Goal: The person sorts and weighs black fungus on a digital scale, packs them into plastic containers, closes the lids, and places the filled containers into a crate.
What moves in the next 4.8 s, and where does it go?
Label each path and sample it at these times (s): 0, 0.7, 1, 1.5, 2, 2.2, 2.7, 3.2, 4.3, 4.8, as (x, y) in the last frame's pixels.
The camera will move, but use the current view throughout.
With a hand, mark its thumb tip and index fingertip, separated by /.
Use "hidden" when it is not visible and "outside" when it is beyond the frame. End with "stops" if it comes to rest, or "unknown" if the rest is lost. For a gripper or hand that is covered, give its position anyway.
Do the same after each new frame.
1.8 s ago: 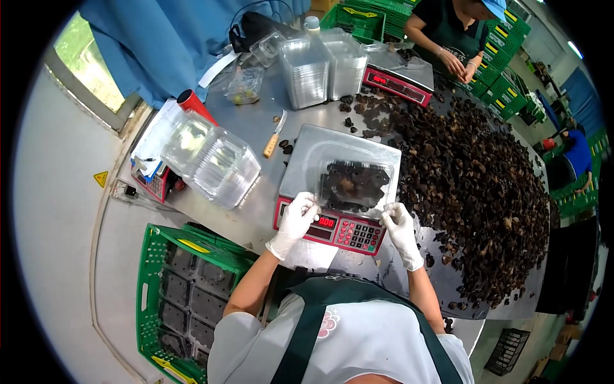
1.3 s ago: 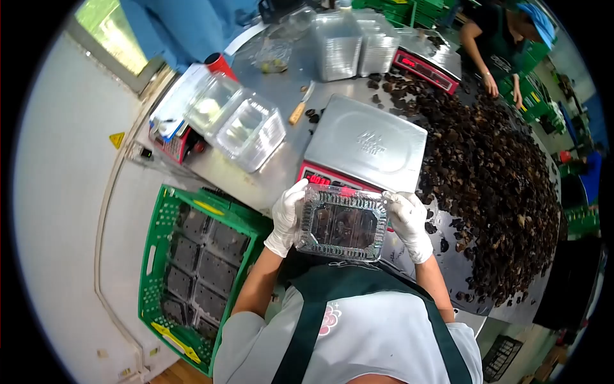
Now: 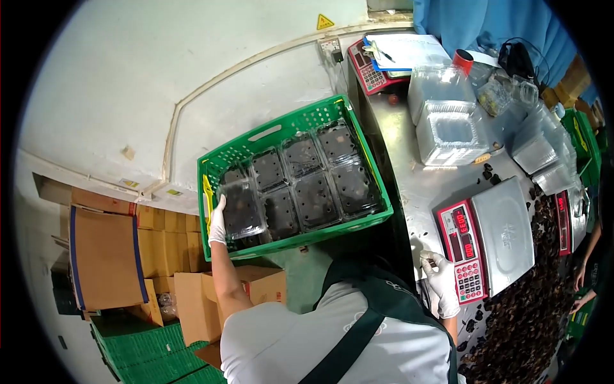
clear plastic clamshell container: (243, 209) (263, 226) hidden hidden hidden hidden hidden hidden hidden hidden
clear plastic clamshell container: (447, 115) (447, 115) (450, 122) (494, 151) (507, 224) stops
piece of black fungus: hidden hidden hidden hidden hidden hidden hidden hidden (445, 377) outside
left hand: (226, 196)/(234, 200) (442, 154)/(449, 137) (447, 150)/(447, 141) (483, 188)/(484, 184) (497, 253)/(504, 241) (481, 317)/(497, 310) (447, 357)/(467, 357) (481, 347)/(496, 347) (452, 362)/(456, 369) (460, 355)/(460, 364)
right hand: (422, 260)/(423, 254) (447, 282)/(448, 278) (450, 314)/(450, 310) (441, 330)/(440, 327) (446, 376)/(447, 376) outside (459, 375)/outside outside (443, 376)/(443, 379) outside

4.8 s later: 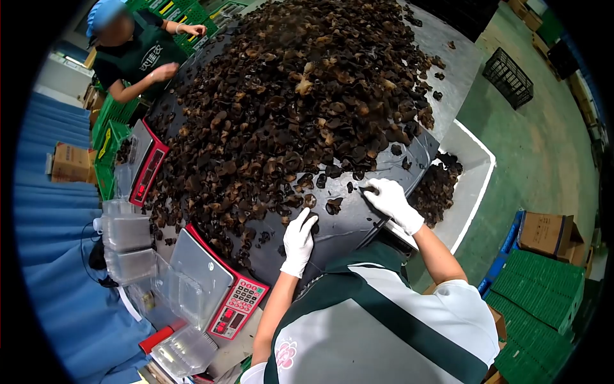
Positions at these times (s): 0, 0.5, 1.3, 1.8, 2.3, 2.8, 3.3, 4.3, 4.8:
large handful of black fungus: hidden hidden hidden hidden hidden hidden (319, 229) (316, 238) (219, 268)
left hand: (307, 229)/(316, 217) (300, 230)/(296, 219) (309, 227)/(307, 218) (288, 229)/(272, 212) (302, 254)/(295, 241) (312, 240)/(289, 217) (298, 263)/(268, 244) (314, 246)/(302, 224) (221, 274)/(198, 261)
right hand: (364, 195)/(365, 186) (409, 196)/(409, 197) (328, 197)/(327, 174) (320, 208)/(314, 198) (329, 212)/(326, 195) (316, 211)/(311, 191) (356, 215)/(352, 172) (323, 244)/(308, 219) (223, 271)/(201, 254)

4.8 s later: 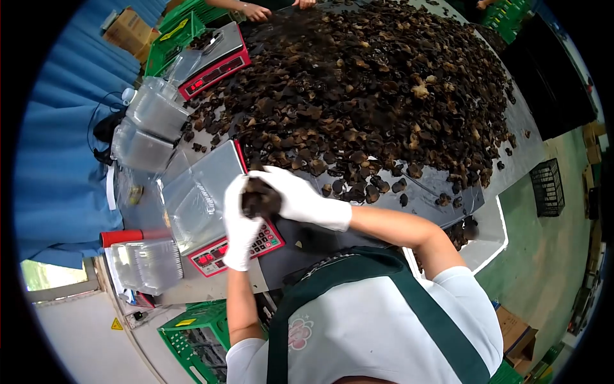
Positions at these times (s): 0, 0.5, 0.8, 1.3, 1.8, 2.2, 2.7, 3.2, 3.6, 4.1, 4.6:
large handful of black fungus: (260, 199) (195, 213) (209, 205) (206, 198) (206, 198) (206, 198) (206, 198) (206, 198) (206, 198) hidden hidden
small handful of black fungus: hidden hidden hidden hidden (355, 211) (378, 204) (356, 194) (302, 194) (257, 206) (189, 201) hidden
few pieces of black fungus: hidden hidden hidden hidden hidden hidden (383, 206) (355, 173) (359, 167) (309, 181) (296, 176)
left hand: (258, 206)/(245, 179) (206, 214)/(187, 196) (210, 209)/(189, 189) (283, 208)/(268, 185) (355, 230)/(347, 195) (381, 222)/(386, 187) (362, 193)/(360, 181) (288, 175)/(304, 174) (236, 189)/(249, 184) (193, 196)/(178, 191) (155, 221)/(146, 213)
right hand: (267, 204)/(255, 174) (196, 218)/(195, 211) (209, 211)/(204, 199) (323, 162)/(320, 146) (374, 217)/(378, 197) (396, 204)/(405, 189) (378, 212)/(388, 194) (355, 180)/(356, 163) (356, 168)/(354, 159) (305, 186)/(303, 173) (290, 181)/(291, 170)

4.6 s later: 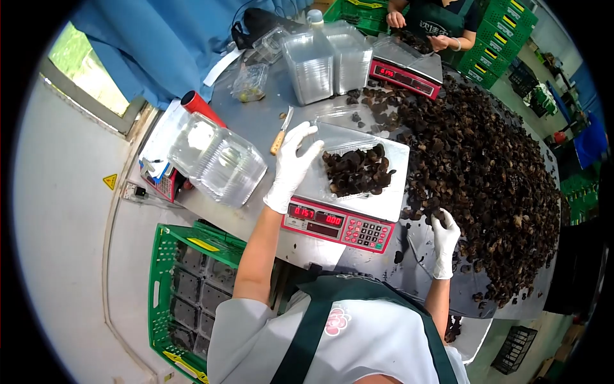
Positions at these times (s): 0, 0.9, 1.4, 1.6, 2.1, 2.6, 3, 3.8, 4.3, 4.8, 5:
clear plastic clamshell container: (355, 167) (355, 167) (355, 167) (355, 167) (355, 167) (357, 167) (359, 166) (361, 177) (342, 237) (286, 271) (265, 279)
few pieces of black fungus: (438, 216) (368, 159) hidden hidden hidden hidden hidden hidden hidden hidden hidden
left hand: (323, 147)/(315, 130) (356, 165)/(352, 142) (300, 133)/(296, 123) (300, 142)/(299, 133) (339, 167)/(343, 159) (308, 144)/(307, 130) (302, 138)/(306, 129) (335, 204)/(333, 201) (307, 226)/(303, 212) (250, 261)/(241, 244) (230, 286)/(238, 258)
right hand: (434, 216)/(438, 209) (370, 164)/(372, 146) (420, 178)/(423, 168) (419, 178)/(424, 168) (349, 192)/(357, 165) (410, 150)/(398, 145) (418, 153)/(405, 148) (397, 194)/(397, 192) (386, 224)/(386, 223) (326, 239)/(324, 242) (293, 270)/(293, 263)

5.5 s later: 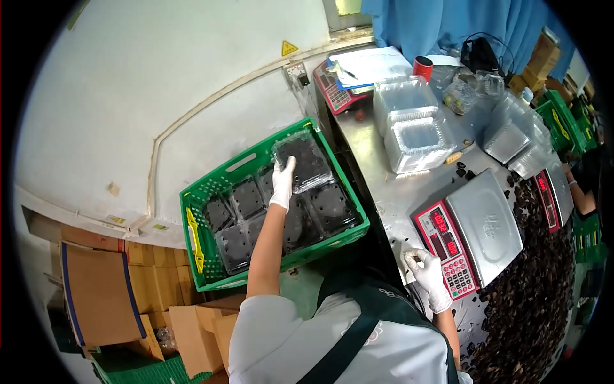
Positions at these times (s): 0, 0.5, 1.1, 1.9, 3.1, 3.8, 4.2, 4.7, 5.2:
clear plastic clamshell container: (303, 161) (316, 158) hidden hidden hidden hidden hidden hidden hidden
clear plastic clamshell container: (413, 125) (413, 125) (421, 134) (494, 227) (497, 231) stops
left hand: (292, 161)/(283, 159) (379, 132)/(374, 115) (428, 152)/(427, 147) (478, 251)/(482, 237) (483, 352)/(492, 349) (518, 312)/(535, 296) (504, 313)/(513, 312) (522, 306)/(536, 291) (507, 305)/(512, 300)
right hand: (405, 259)/(408, 254) (436, 278)/(438, 275) (448, 320)/(447, 317) (446, 354)/(445, 351) (485, 356)/(494, 354) (524, 341)/(531, 354) (516, 318)/(529, 319) (525, 331)/(532, 335) (503, 330)/(510, 328)

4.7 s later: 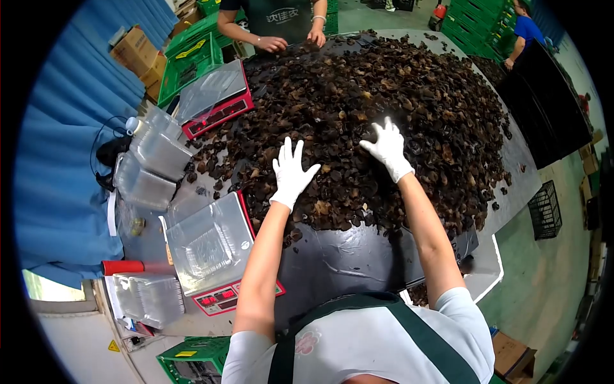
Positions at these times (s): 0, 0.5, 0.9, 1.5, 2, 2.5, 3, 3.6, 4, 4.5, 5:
left hand: (317, 168)/(301, 143) (312, 194)/(308, 184) (295, 219)/(291, 208) (297, 220)/(292, 208) (335, 211)/(329, 179) (322, 251)/(322, 245) (312, 254)/(309, 239) (330, 280)/(325, 263) (339, 245)/(333, 222) (315, 267)/(310, 257) (325, 290)/(319, 273)
right hand: (363, 143)/(375, 124) (348, 195)/(348, 181) (318, 210)/(317, 207) (457, 251)/(459, 243) (382, 205)/(387, 186) (342, 248)/(340, 243) (362, 243)/(360, 231) (354, 275)/(353, 264) (374, 231)/(382, 211) (381, 264)/(383, 253) (363, 283)/(368, 255)

